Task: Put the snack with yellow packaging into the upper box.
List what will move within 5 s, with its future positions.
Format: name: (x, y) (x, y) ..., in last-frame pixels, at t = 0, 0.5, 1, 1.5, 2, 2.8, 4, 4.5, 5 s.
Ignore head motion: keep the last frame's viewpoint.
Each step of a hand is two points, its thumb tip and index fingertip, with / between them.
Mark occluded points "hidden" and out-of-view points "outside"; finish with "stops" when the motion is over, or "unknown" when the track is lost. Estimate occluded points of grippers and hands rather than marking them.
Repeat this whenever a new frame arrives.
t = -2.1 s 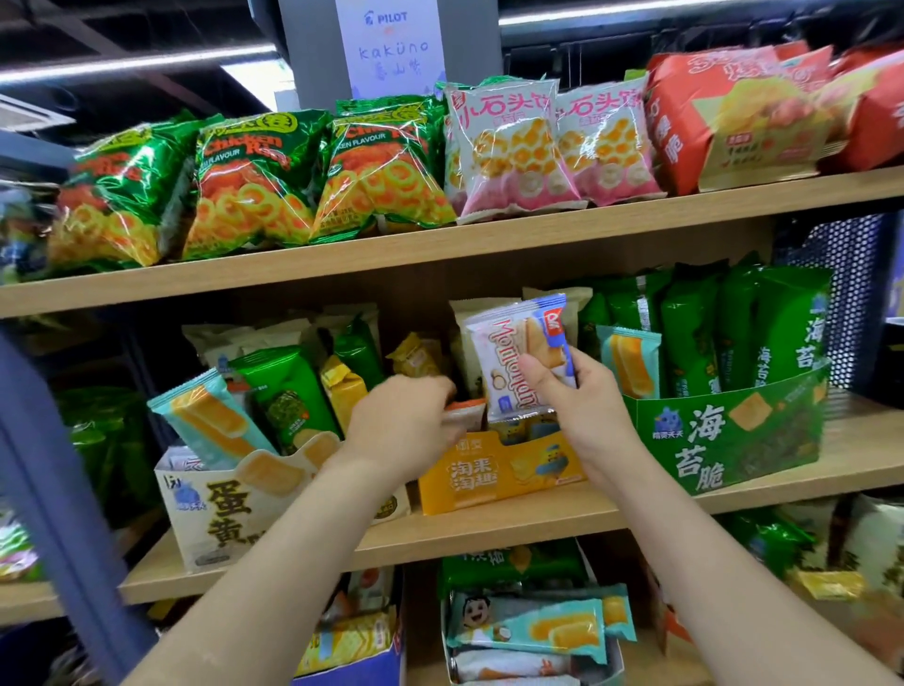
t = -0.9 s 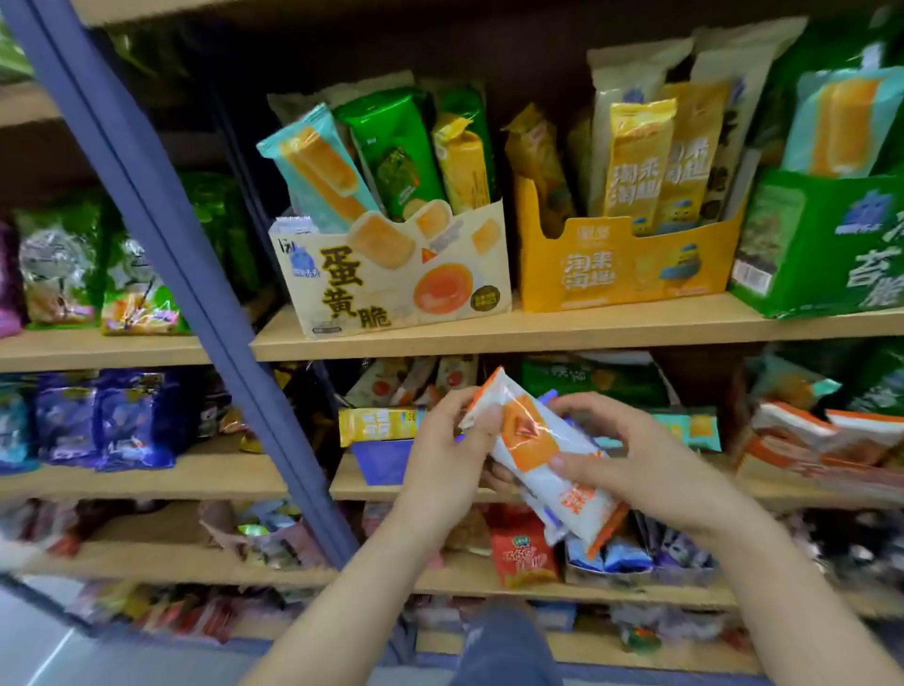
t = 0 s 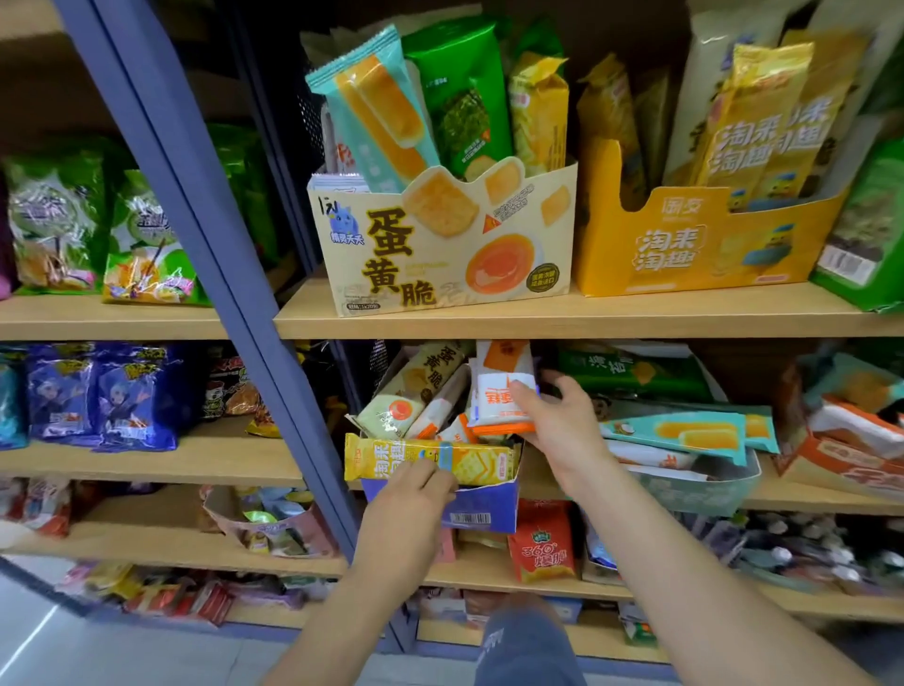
white and orange cake packet: (501, 385) (472, 390) (464, 385) (472, 385) stops
yellow cracker packet: (429, 460) (436, 465) (377, 464) (374, 450) (456, 431) (455, 430) outside outside (754, 32)
long cream egg-yolk crisp packet: (411, 392) (411, 392) (411, 392) (411, 392) (399, 405) (371, 411) (703, 278) (651, 280) (613, 280)
blue cardboard snack box: (459, 505) (440, 507) (440, 507) (440, 507) (440, 507) (440, 507) hidden hidden hidden
left hand: (435, 521)/(448, 498) (396, 468)/(370, 417) (313, 426)/(325, 402) (300, 422)/(314, 399) (413, 434)/(376, 413) (360, 405)/(348, 407) (691, 179)/(679, 91) (704, 196)/(701, 40) (681, 158)/(662, 45)
right hand: (511, 384)/(530, 374) (495, 394)/(524, 381) (477, 422)/(492, 380) (466, 396)/(455, 398) (493, 452)/(512, 428) (477, 466)/(494, 444) outside (740, 9)/outside (667, 96)/(642, 73)

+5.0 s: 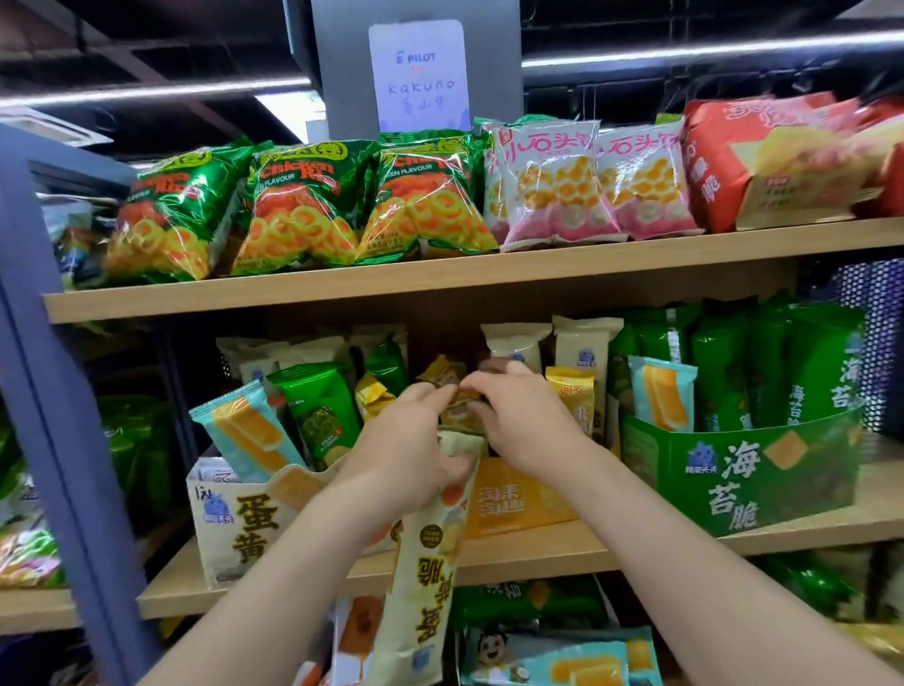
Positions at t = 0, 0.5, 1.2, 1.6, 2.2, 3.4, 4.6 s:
yellow cracker packet: (465, 410) (507, 394) (525, 421) stops
long cream egg-yolk crisp packet: (428, 559) (463, 549) (467, 550) (491, 547) (520, 523) (601, 624) (545, 551)
long cream egg-yolk crisp packet: (585, 361) (585, 361) (586, 369) (585, 386) (833, 420) (711, 587) (621, 510)
left hand: (476, 448)/(456, 369) (505, 437)/(499, 351) (515, 434)/(524, 357) (541, 428)/(542, 355) (540, 416)/(531, 354) (670, 521)/(647, 428) (526, 435)/(519, 378)
right hand: (465, 400)/(451, 381) (500, 406)/(499, 371) (581, 366)/(623, 293) (569, 354)/(563, 339) (890, 281)/(876, 259) (617, 486)/(640, 404) (573, 455)/(630, 385)

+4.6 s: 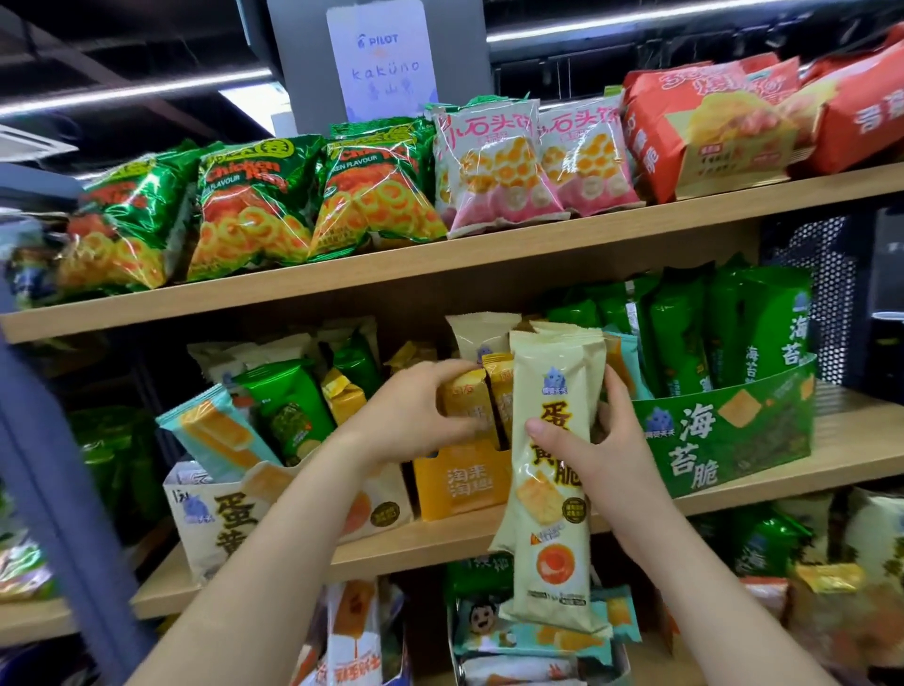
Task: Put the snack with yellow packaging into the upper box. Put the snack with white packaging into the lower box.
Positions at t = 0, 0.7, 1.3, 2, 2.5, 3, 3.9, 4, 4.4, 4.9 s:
long cream egg-yolk crisp packet: (508, 523) (639, 372) (410, 382) (306, 547) (356, 507) (374, 464) (395, 512) (383, 535) (366, 566) (455, 655)
long cream egg-yolk crisp packet: (555, 478) (598, 481) (366, 518) (134, 517) (211, 522) (192, 450) (312, 481) (304, 498) (295, 523) (413, 577)
pair of white and orange cake packets: hidden hidden hidden hidden (66, 482) (66, 482) (248, 449) (250, 449) (146, 397) outside
cream egg-yolk crisp display box: (261, 512) (261, 512) (261, 512) (261, 512) (315, 526) (238, 551) stops
left hand: (487, 415)/(480, 361) (538, 388)/(515, 348) (392, 546)/(373, 464) (186, 523)/(148, 479) (262, 527)/(235, 461) (179, 393)/(214, 384) (250, 432)/(232, 435) (258, 435)/(235, 439) (145, 360)/(108, 378) outside
right hand: (529, 431)/(581, 359) (564, 427)/(623, 349) (317, 456)/(389, 372) (221, 528)/(249, 491) (311, 441)/(329, 421) (324, 370)/(268, 356) (285, 419)/(311, 407) (269, 441)/(296, 427) (266, 490)/(291, 462) (396, 595)/(410, 511)

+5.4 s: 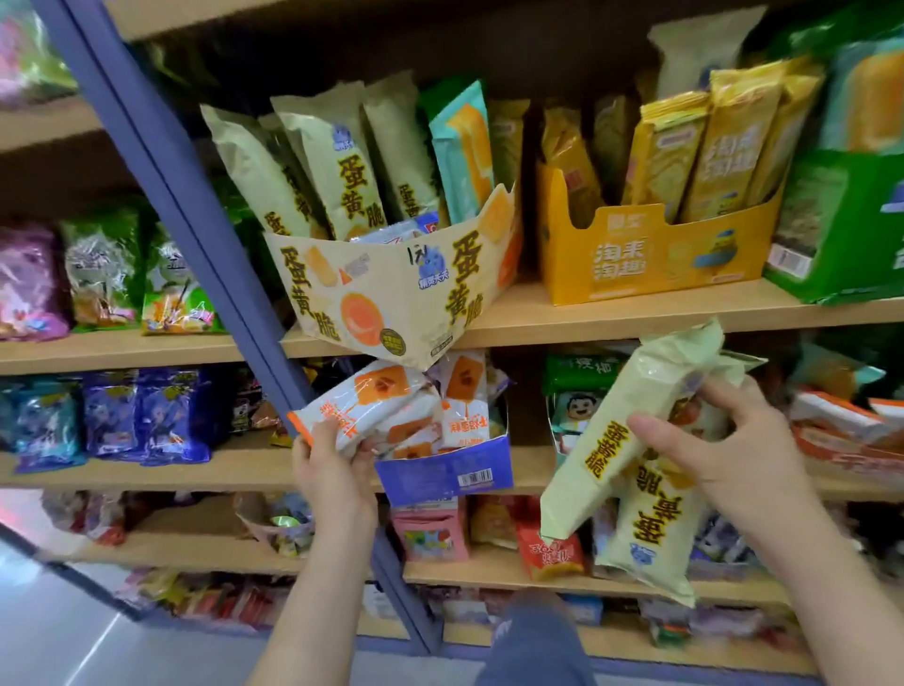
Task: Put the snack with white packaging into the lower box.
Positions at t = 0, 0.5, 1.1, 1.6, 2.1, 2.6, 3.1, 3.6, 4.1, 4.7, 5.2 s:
long cream egg-yolk crisp packet: (664, 495) (612, 516) (769, 549) outside outside outside outside outside outside outside outside
long cream egg-yolk crisp packet: (629, 424) (580, 448) (714, 462) outside outside outside outside outside outside (805, 395) outside
pair of white and orange cake packets: (367, 409) (427, 413) (566, 455) outside (821, 382) outside outside (897, 374) outside hidden hidden
left hand: (336, 419)/(333, 420) (398, 415)/(396, 431) (525, 451)/(510, 443) (859, 425)/(864, 388) (768, 396)/(763, 364) outside outside outside/(841, 380) outside (856, 332)/(820, 274) outside
right hand: (627, 432)/(638, 382) (571, 441)/(598, 415) (691, 464)/(719, 430) outside outside outside outside outside outside outside outside

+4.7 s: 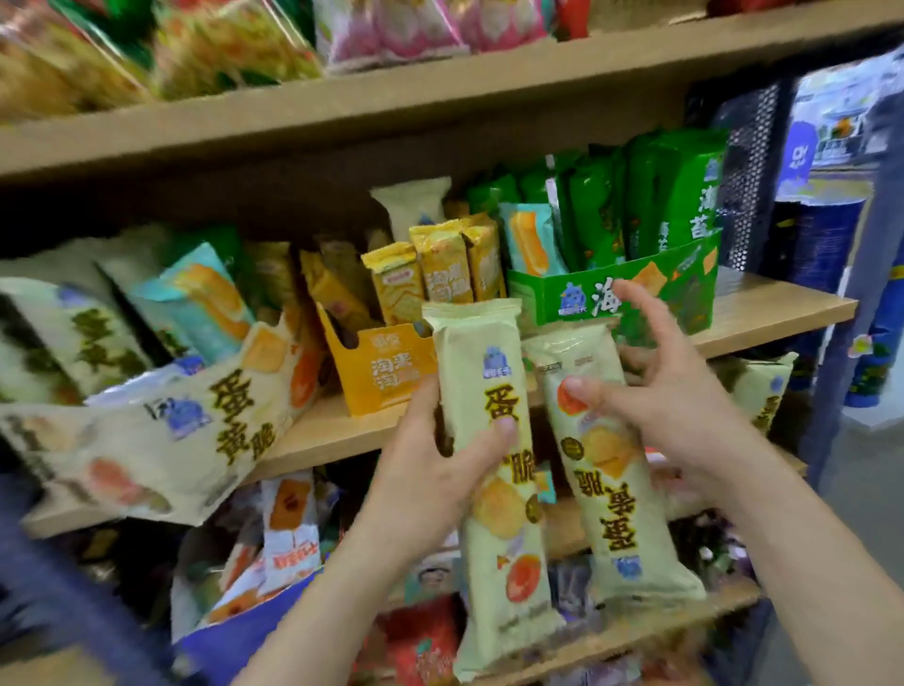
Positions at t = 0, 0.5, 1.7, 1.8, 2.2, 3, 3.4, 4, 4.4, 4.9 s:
long cream egg-yolk crisp packet: (607, 467) (121, 133) (20, 272) (29, 270) (26, 313) (25, 331) (19, 333) (82, 326) (64, 317) (94, 320)
long cream egg-yolk crisp packet: (494, 481) outside outside outside (2, 329) hidden hidden hidden outside (5, 336)
white and purple wafer packet: (148, 380) (148, 380) (148, 380) (148, 380) (148, 380) (148, 380) (110, 367) (147, 319) (124, 355) (150, 347)
left hand: (514, 422)/(489, 377) outside outside outside (37, 349)/outside (0, 293)/outside (13, 315)/outside (61, 238)/(57, 255) outside (1, 261)/outside
right hand: (568, 395)/(596, 280) (49, 6)/outside (1, 197)/outside (11, 195)/outside outside (24, 311)/outside (127, 317)/(94, 332) (176, 248)/(139, 251) (107, 279)/(97, 289) (139, 273)/(123, 280)

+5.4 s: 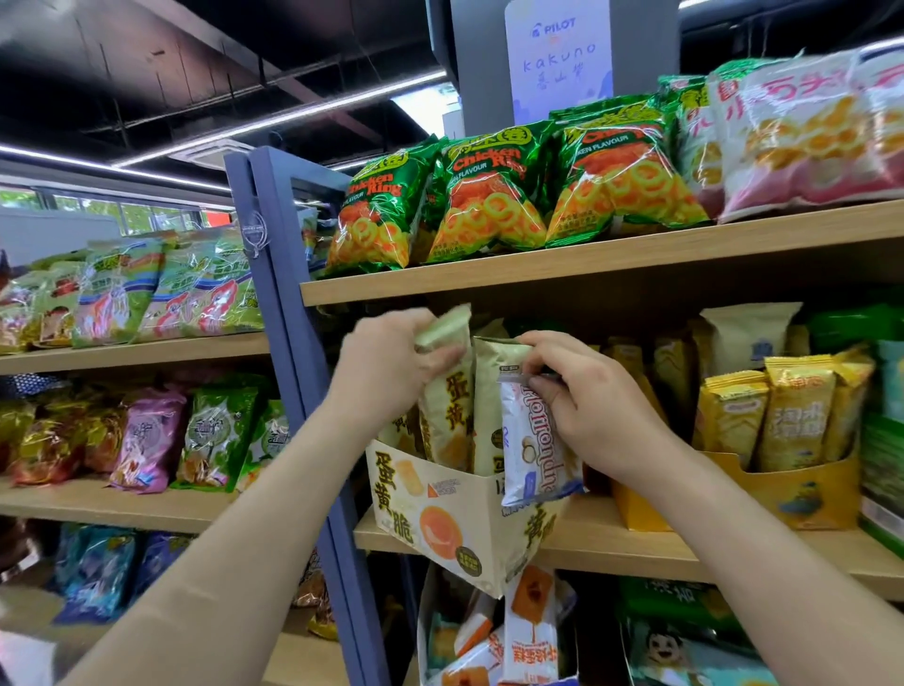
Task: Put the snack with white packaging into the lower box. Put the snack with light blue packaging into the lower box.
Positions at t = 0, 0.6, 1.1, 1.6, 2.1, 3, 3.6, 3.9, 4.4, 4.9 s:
long cream egg-yolk crisp packet: (490, 403) (453, 400) (472, 400) (444, 395) (417, 368) stops
long cream egg-yolk crisp packet: (446, 389) (415, 385) (429, 377) (401, 402) hidden hidden hidden hidden hidden hidden
white and purple wafer packet: (537, 443) (506, 451) (528, 442) (501, 448) (536, 408) (578, 560) (422, 632) (433, 626) (442, 628) hidden
cream egg-yolk crisp display box: (466, 519) (466, 519) (466, 519) (466, 519) (466, 519) (495, 469) stops
blue cardboard snack box: (427, 658) (427, 658) (427, 658) (427, 658) (427, 658) (427, 658) (427, 658) outside outside outside
left hand: (463, 339)/(441, 340) (416, 295)/(446, 338) (419, 323)/(410, 305) (394, 362)/(395, 354) (461, 359)/(455, 315) (413, 459)/(410, 422) (412, 630)/(389, 617) (442, 632)/(418, 623) (436, 620)/(426, 617) (459, 563)/(470, 535)
right hand: (533, 376)/(522, 380) (481, 378)/(481, 379) (507, 373)/(509, 379) (478, 376)/(479, 384) (577, 354)/(567, 359) (612, 547)/(601, 527) (528, 656)/(517, 618) outside/(519, 644) outside/(501, 659) (560, 588)/(536, 554)

